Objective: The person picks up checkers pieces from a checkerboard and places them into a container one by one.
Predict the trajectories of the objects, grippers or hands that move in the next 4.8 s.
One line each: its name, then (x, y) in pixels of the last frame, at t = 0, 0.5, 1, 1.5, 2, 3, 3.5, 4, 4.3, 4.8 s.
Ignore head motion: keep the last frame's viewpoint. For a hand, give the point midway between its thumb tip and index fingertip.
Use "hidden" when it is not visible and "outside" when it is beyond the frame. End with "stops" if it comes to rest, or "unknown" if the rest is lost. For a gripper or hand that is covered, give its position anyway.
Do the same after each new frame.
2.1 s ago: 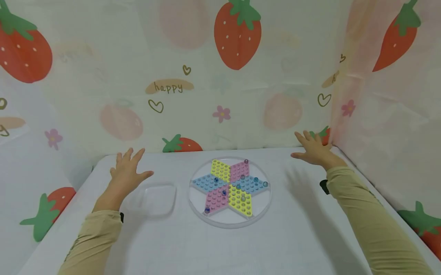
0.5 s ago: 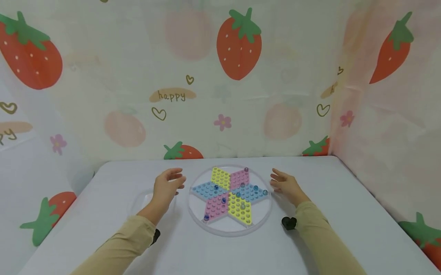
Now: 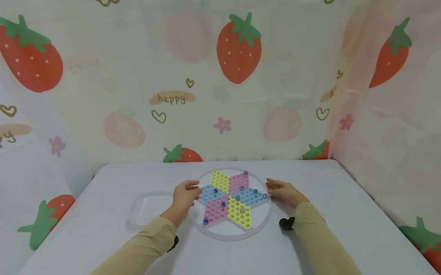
blue glass marble: (216, 191) (216, 191) (216, 191) (216, 191) (216, 191) (215, 191) (215, 189) (208, 179) (202, 177) (194, 181)
left hand: (199, 182) (207, 185) (210, 180) (213, 184) (214, 186) (215, 187) (213, 185) (207, 177) (201, 175) (193, 179)

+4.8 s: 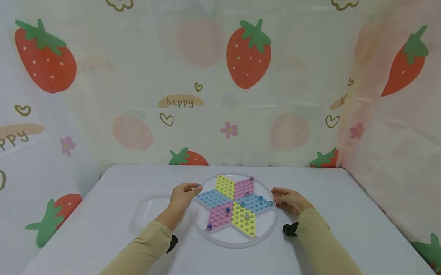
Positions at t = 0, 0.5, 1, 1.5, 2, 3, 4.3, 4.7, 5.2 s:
blue glass marble: (200, 186) (188, 186) (176, 188) (165, 191) (162, 192) (168, 201) (170, 221) stops
left hand: (199, 183) (188, 184) (177, 185) (167, 188) (164, 191) (169, 199) (162, 190) (166, 192) (174, 195)

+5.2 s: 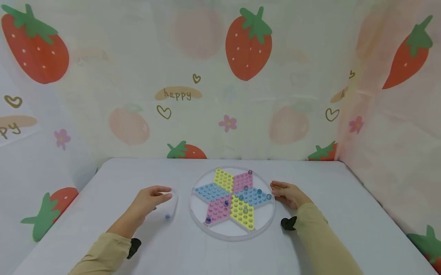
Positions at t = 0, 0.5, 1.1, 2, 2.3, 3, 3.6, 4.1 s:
dark blue glass marble: (208, 220) (208, 220) (208, 220) (208, 220) (208, 220) (208, 218) (205, 214) (195, 203)
left hand: (172, 189) (183, 192) (196, 199) (207, 210) (208, 212) (208, 214) (206, 210) (197, 200)

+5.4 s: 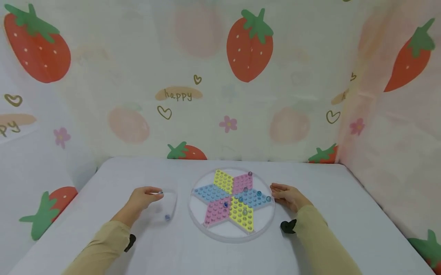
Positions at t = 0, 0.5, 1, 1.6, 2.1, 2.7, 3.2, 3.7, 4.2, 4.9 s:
dark blue glass marble: (161, 192) (164, 195) (162, 201) (158, 211) stops
left hand: (163, 189) (166, 193) (165, 192) (170, 179) (180, 181) (187, 181) (196, 186) (204, 193) (217, 197) (223, 199)

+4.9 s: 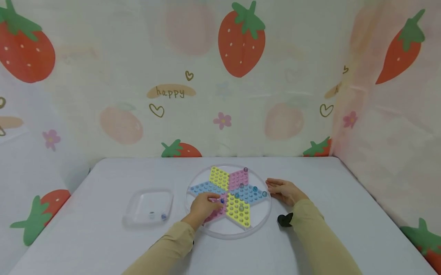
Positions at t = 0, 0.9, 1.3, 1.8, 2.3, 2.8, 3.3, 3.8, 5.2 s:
blue glass marble: (223, 200) (222, 199) (218, 197) (212, 196) (196, 194) (178, 188) (166, 187) (157, 188) (161, 193)
left hand: (219, 197) (220, 197) (216, 194) (210, 192) (195, 190) (179, 185) (168, 184) (159, 185) (162, 191)

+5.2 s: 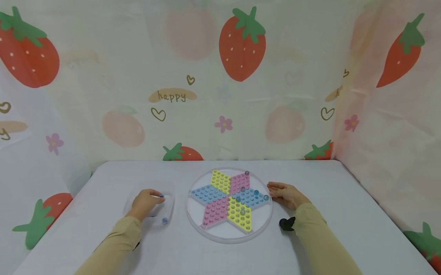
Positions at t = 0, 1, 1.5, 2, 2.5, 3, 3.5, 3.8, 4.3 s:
blue glass marble: (162, 196) (167, 217) stops
left hand: (163, 194) (163, 185) (173, 183) (185, 182) (205, 190) (222, 197) (230, 201) (234, 203) (239, 206)

